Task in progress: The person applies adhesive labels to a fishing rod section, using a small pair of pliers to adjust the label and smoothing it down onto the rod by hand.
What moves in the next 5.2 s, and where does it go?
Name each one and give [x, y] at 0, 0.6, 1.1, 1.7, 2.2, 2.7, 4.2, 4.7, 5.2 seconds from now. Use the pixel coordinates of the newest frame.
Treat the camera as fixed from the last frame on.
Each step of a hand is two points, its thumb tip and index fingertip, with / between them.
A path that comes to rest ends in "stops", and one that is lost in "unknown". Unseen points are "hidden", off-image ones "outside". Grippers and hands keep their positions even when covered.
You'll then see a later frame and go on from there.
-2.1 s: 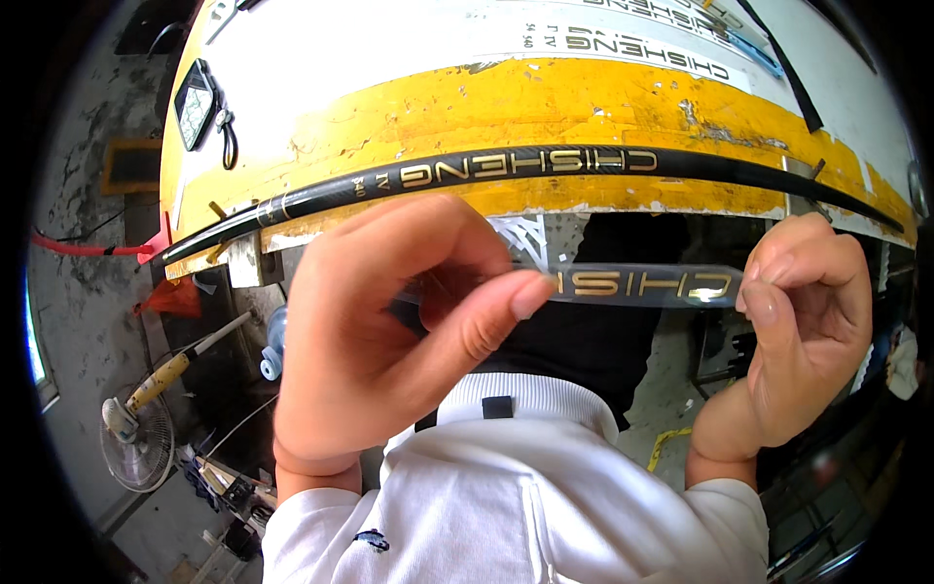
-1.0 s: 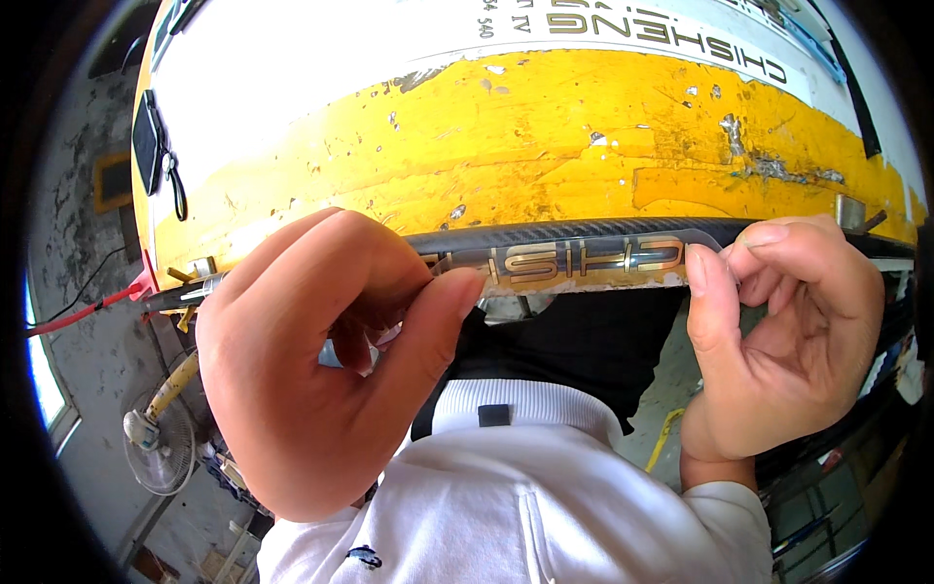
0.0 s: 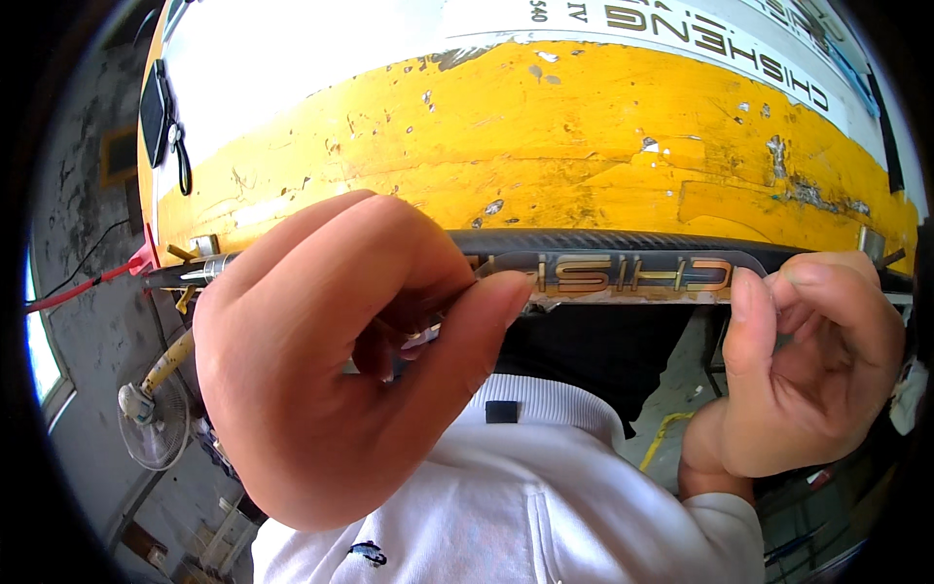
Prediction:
clear label strip with gold lettering: [620, 276] [614, 282] [616, 280] [613, 276] [615, 279] [621, 276] [599, 278] stops
left hand: [507, 287]/[424, 318] [501, 283]/[431, 315] [504, 280]/[432, 312] [509, 269]/[433, 314] [516, 277]/[433, 316] [484, 285]/[421, 317] [472, 289]/[413, 316] stops
right hand: [749, 293]/[803, 269] [757, 297]/[811, 265] [757, 301]/[811, 274] [759, 287]/[811, 273] [755, 290]/[808, 278] [742, 286]/[805, 267] [729, 310]/[717, 250] [706, 327]/[724, 253] [737, 309]/[793, 235]

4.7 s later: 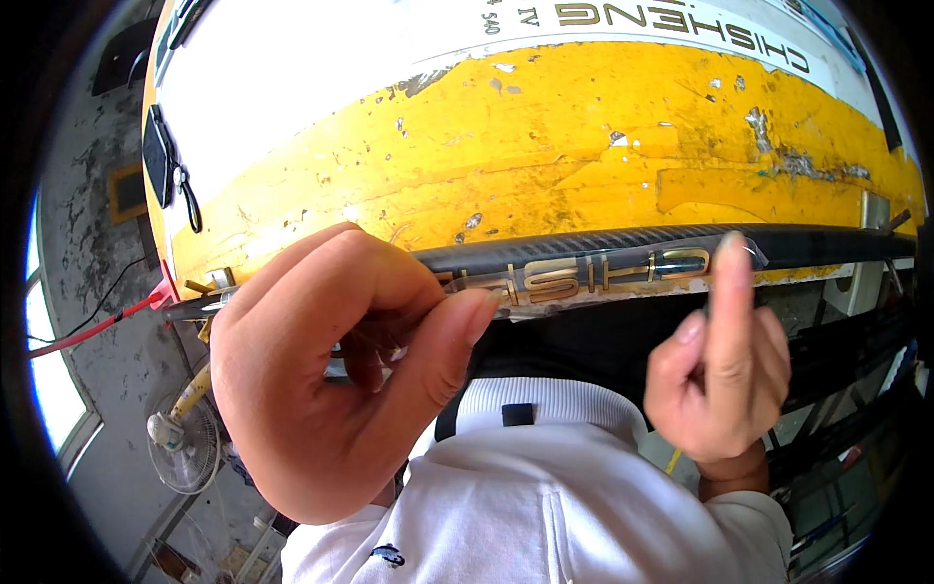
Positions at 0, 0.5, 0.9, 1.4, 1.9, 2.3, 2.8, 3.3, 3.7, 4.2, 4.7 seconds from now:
clear label strip with gold lettering: [584, 276] [578, 275] [572, 275] [592, 333] [611, 349] [573, 337] [587, 360] [658, 367] [554, 300] [569, 278] [571, 278]
left hand: [455, 302]/[405, 329] [453, 299]/[404, 328] [457, 310]/[402, 330] [515, 474]/[392, 411] [476, 523]/[335, 445] [488, 432]/[362, 400] [504, 524]/[355, 442] outside/[489, 507] [416, 333]/[376, 348] [424, 310]/[392, 319] [440, 302]/[404, 320]
right hand: [708, 315]/[712, 238] [739, 294]/[785, 210] [737, 292]/[791, 209] [742, 297]/[781, 212] [739, 300]/[761, 219] [738, 299]/[759, 219] [737, 299]/[759, 217] [735, 300]/[759, 221] [736, 300]/[759, 217] [744, 291]/[780, 209] [746, 292]/[783, 213]

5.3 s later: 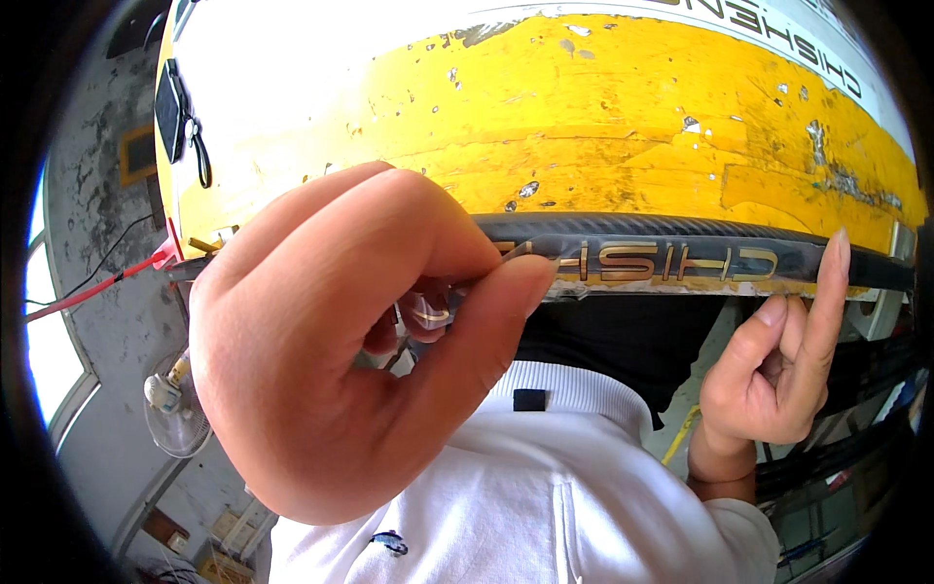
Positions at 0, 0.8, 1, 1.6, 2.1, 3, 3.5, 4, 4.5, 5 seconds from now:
clear label strip with gold lettering: [642, 263] [655, 263] [649, 263] [628, 251] [647, 252] [613, 287] [627, 268] [632, 260] [622, 258] [632, 260]
left hand: [524, 266]/[460, 295] [509, 271]/[460, 296] [515, 265]/[457, 299] [521, 263]/[452, 283] [544, 253]/[464, 279] [459, 343]/[363, 358] [417, 323]/[337, 353] [461, 240]/[399, 300] [463, 235]/[402, 296] [483, 233]/[400, 297]
right hand: [789, 298]/[842, 231] [790, 297]/[846, 232] [783, 300]/[840, 229] [684, 297]/[710, 205] [755, 299]/[820, 219] [759, 302]/[824, 225] [762, 301]/[821, 229] [750, 308]/[809, 234] unknown

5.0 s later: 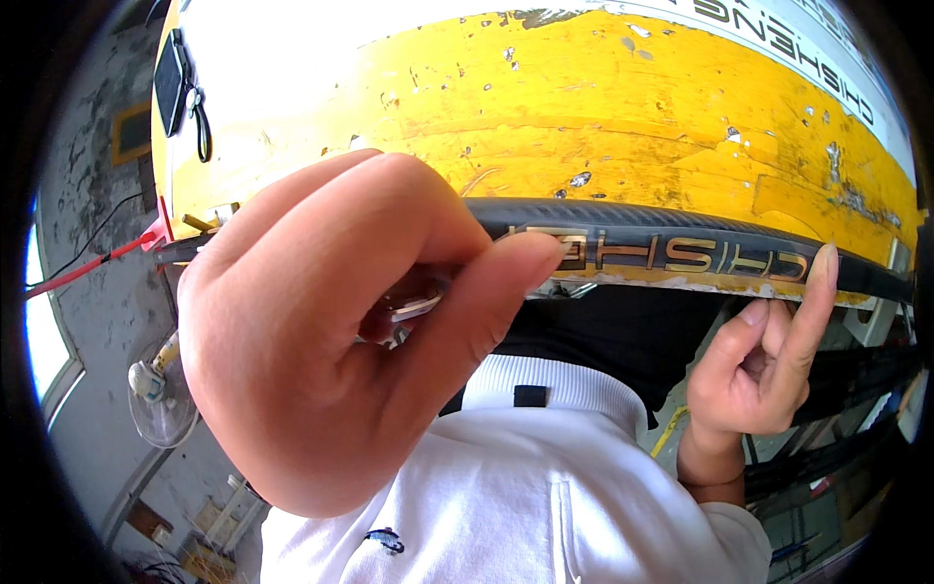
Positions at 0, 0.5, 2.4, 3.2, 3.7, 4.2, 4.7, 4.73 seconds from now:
clear label strip with gold lettering: [664, 253] [665, 253] [644, 238] [588, 242] [598, 245] [611, 237] [615, 252] [611, 236]
left hand: [530, 216]/[440, 278] [546, 242]/[443, 283] [478, 230]/[415, 278] [541, 251]/[444, 264] [535, 296]/[419, 270] [453, 283]/[419, 294] [527, 264]/[453, 263] [537, 261]/[461, 259]
right hand: [767, 298]/[833, 238] [770, 298]/[836, 237] [661, 308]/[654, 213] [732, 297]/[759, 212] [737, 299]/[768, 212] [737, 297]/[767, 213] [657, 299]/[671, 204] [640, 297]/[648, 202]

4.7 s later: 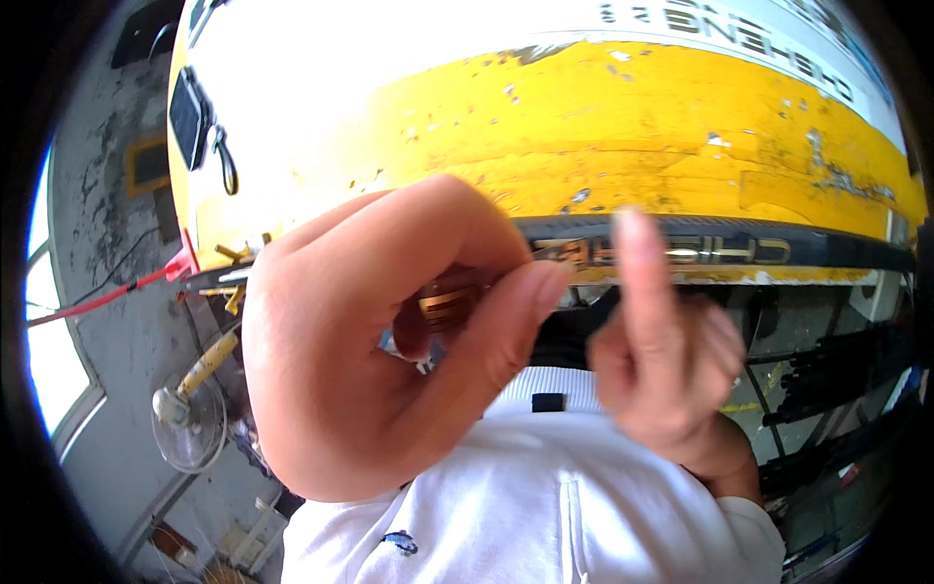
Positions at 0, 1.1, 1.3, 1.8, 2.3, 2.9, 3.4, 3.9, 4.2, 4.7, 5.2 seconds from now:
clear label strip with gold lettering: [613, 251] [616, 243] [616, 251] [609, 257] [622, 256] [613, 263] [608, 257] [606, 260] [607, 257] [580, 263] [579, 262]
small blue-handled snips: hidden hidden hidden hidden hidden [596, 380] [582, 374] [574, 392] [576, 372] [573, 343] [570, 345]
left hand: [548, 282]/[483, 285] [524, 262]/[482, 267] [520, 265]/[472, 271] [506, 271]/[464, 281] [525, 269]/[474, 279] [536, 287]/[471, 284] [529, 298]/[469, 298] [529, 310]/[461, 295] [526, 323]/[467, 296] [528, 328]/[457, 300] [520, 339]/[455, 302]

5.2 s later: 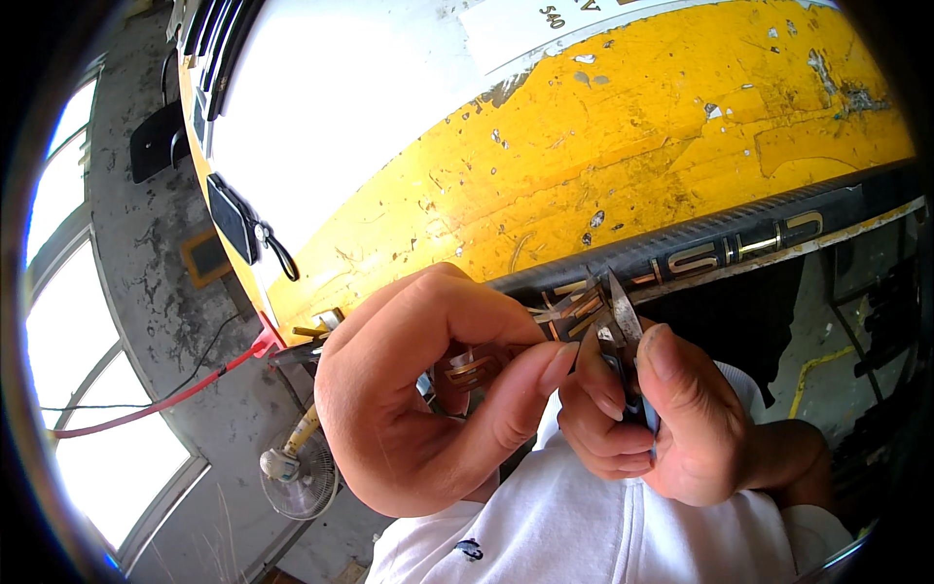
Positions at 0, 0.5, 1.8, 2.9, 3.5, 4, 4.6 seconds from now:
clear label strip with gold lettering: [591, 299] [585, 303] [702, 292] stops
clear label offcut marked IV 540: hidden hidden [246, 333] [271, 327] stops
left hand: [560, 372]/[500, 347] [563, 371]/[498, 351] [238, 374]/[222, 309] [223, 367]/[212, 314] [230, 355]/[222, 306] [231, 348]/[220, 300] [229, 340]/[220, 291]

